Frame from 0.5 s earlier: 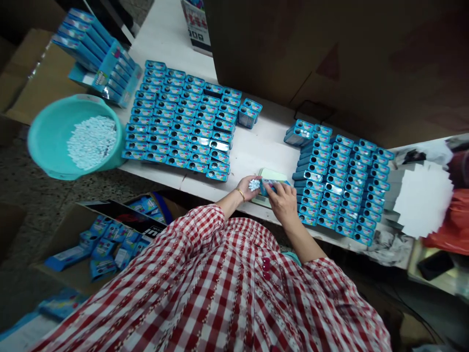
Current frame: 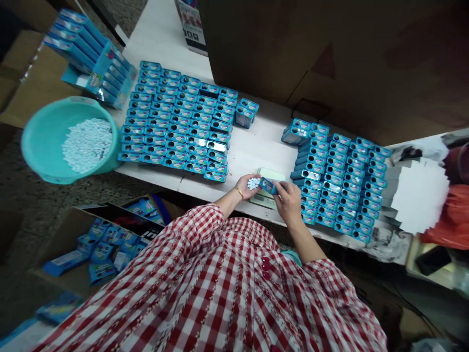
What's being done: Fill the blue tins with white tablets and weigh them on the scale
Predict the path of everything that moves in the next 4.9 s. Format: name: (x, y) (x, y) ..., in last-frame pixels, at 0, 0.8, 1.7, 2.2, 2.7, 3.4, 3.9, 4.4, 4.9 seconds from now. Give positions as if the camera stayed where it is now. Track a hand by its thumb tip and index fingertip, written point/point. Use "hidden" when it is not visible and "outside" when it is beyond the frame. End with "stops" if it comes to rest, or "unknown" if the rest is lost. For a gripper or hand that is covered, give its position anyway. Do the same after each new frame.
blue tin: (270, 187) (275, 186) (275, 186) (274, 186) (275, 186) (270, 186) (264, 191) (272, 187) (248, 120)
handful of white tablets: (254, 183) (233, 204) (230, 209) (224, 193) (62, 142) hidden hidden hidden hidden
left hand: (256, 175)/(259, 174) (236, 196)/(241, 195) (235, 202)/(239, 202) (224, 184)/(227, 184) (23, 143)/(56, 137) (131, 148)/(150, 143) (248, 176)/(256, 177) (248, 177)/(254, 176) (236, 192)/(239, 184)
right hand: (275, 193)/(273, 181) (244, 210)/(240, 203) (234, 213)/(233, 214) (278, 199)/(290, 187) (275, 192)/(281, 185) (273, 191)/(276, 185) (271, 199)/(269, 185) (277, 195)/(278, 185) (287, 197)/(297, 185)

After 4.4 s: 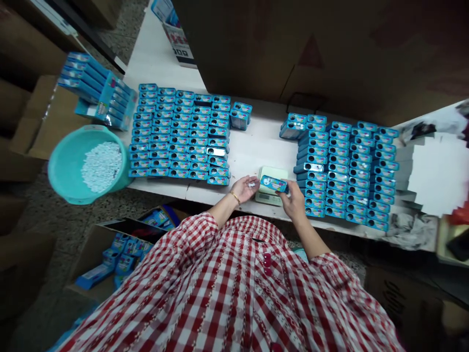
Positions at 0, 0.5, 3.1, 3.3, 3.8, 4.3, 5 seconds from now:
blue tin: (274, 184) (241, 122) stops
blue tin: (294, 127) (294, 127) (294, 127) (294, 127) (293, 128) (275, 178) (277, 180)
left hand: (250, 177)/(255, 176) (240, 193)/(241, 185) (244, 136)/(243, 130) (241, 167)/(240, 164) (224, 194)/(224, 191) (237, 191)/(239, 189) (232, 190)/(232, 189)
right hand: (280, 192)/(280, 181) (290, 192)/(299, 179) unknown

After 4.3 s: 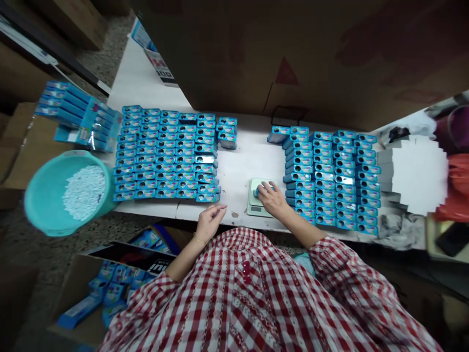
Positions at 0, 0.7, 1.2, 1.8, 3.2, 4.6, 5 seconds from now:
handful of white tablets: hidden hidden hidden (242, 194) (248, 196) (224, 229) (230, 224)
left hand: (224, 210)/(227, 207) (219, 210)/(220, 207) (230, 213)/(231, 206) (239, 186)/(246, 185) (252, 189)/(253, 186) (229, 220)/(234, 217) (231, 215)/(235, 214)
right hand: (263, 196)/(259, 195) (276, 197)/(273, 192) (269, 195)/(265, 193) (263, 199)/(260, 189) (263, 203)/(257, 191) (230, 231)/(228, 230) (239, 223)/(236, 219)

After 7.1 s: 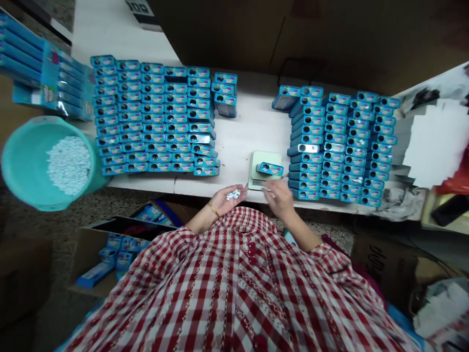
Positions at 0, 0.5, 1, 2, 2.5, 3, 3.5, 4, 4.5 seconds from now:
blue tin: (270, 169) (270, 169) (270, 169) (270, 169) (268, 169) (232, 124) (221, 112) stops
blue tin: (288, 94) (288, 94) (288, 94) (288, 94) (288, 94) (288, 94) (287, 92) (265, 157) (267, 166)
handful of white tablets: (234, 195) (232, 200) (240, 192) (231, 189) (239, 186) (200, 192) (198, 193) (221, 187) (225, 196)
left hand: (237, 188)/(241, 186) (239, 192)/(245, 189) (242, 185)/(247, 183) (233, 184)/(237, 181) (240, 179)/(245, 180) (202, 183)/(204, 182) (199, 186)/(201, 185) (223, 180)/(226, 180) (230, 188)/(236, 182)
right hand: (262, 189)/(256, 184) (238, 205)/(235, 202) (252, 192)/(249, 192) (289, 174)/(289, 173) (266, 180)/(265, 168) (238, 127)/(236, 117) (290, 97)/(290, 82) (275, 161)/(266, 150) (235, 200)/(226, 192)

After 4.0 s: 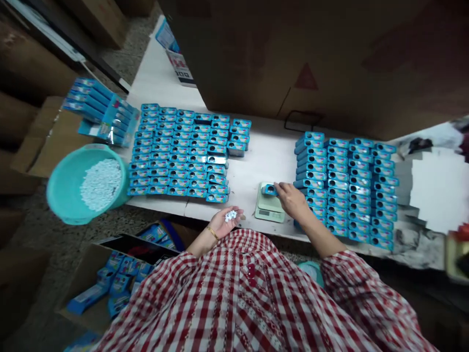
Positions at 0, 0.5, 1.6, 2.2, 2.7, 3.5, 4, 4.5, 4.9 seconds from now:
blue tin: (273, 190) (275, 199) (274, 198) (260, 206) (263, 207) (279, 201) stops
handful of white tablets: (231, 215) (234, 224) (240, 210) (246, 201) (249, 202) (236, 217) (235, 215) (248, 216) (252, 216)
left hand: (233, 209)/(236, 209) (239, 217)/(245, 212) (240, 203)/(245, 202) (246, 192)/(251, 192) (248, 193)/(253, 193) (235, 208)/(239, 205) (235, 209)/(239, 206) (249, 209)/(256, 206) (254, 208)/(261, 207)
right hand: (282, 194)/(275, 184) (243, 229)/(236, 221) (278, 205)/(284, 193) (264, 208)/(259, 197) (268, 211)/(263, 199) (306, 209)/(315, 197) (313, 209)/(316, 201) (254, 221)/(250, 212) (259, 220)/(256, 217)

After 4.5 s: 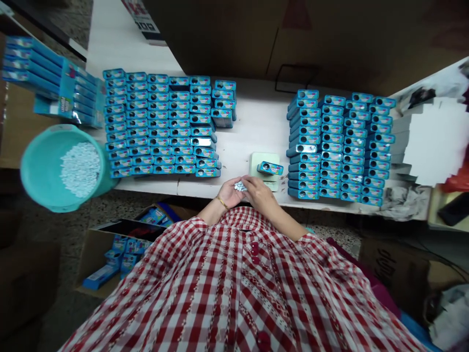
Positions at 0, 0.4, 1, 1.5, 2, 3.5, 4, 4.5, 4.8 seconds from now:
blue tin: (270, 168) (270, 168) (270, 168) (270, 168) (270, 168) (269, 167) (228, 131) (222, 124) (222, 124)
handful of white tablets: (240, 186) (244, 185) (245, 175) (229, 184) (235, 187) (238, 172) (204, 188) (216, 184) (238, 185)
left hand: (241, 178)/(248, 175) (246, 178)/(252, 175) (246, 169)/(251, 166) (229, 178)/(233, 174) (236, 182)/(240, 177) (240, 167)/(244, 163) (204, 183)/(206, 175) (218, 179)/(222, 173) (240, 181)/(244, 175)
right hand: (246, 190)/(241, 181) (251, 188)/(248, 186) (268, 167)/(263, 165) (299, 166)/(295, 164) (285, 172)/(282, 165) (273, 169)/(271, 163) (231, 133)/(229, 125) (311, 194)/(311, 187) (307, 201)/(301, 197)

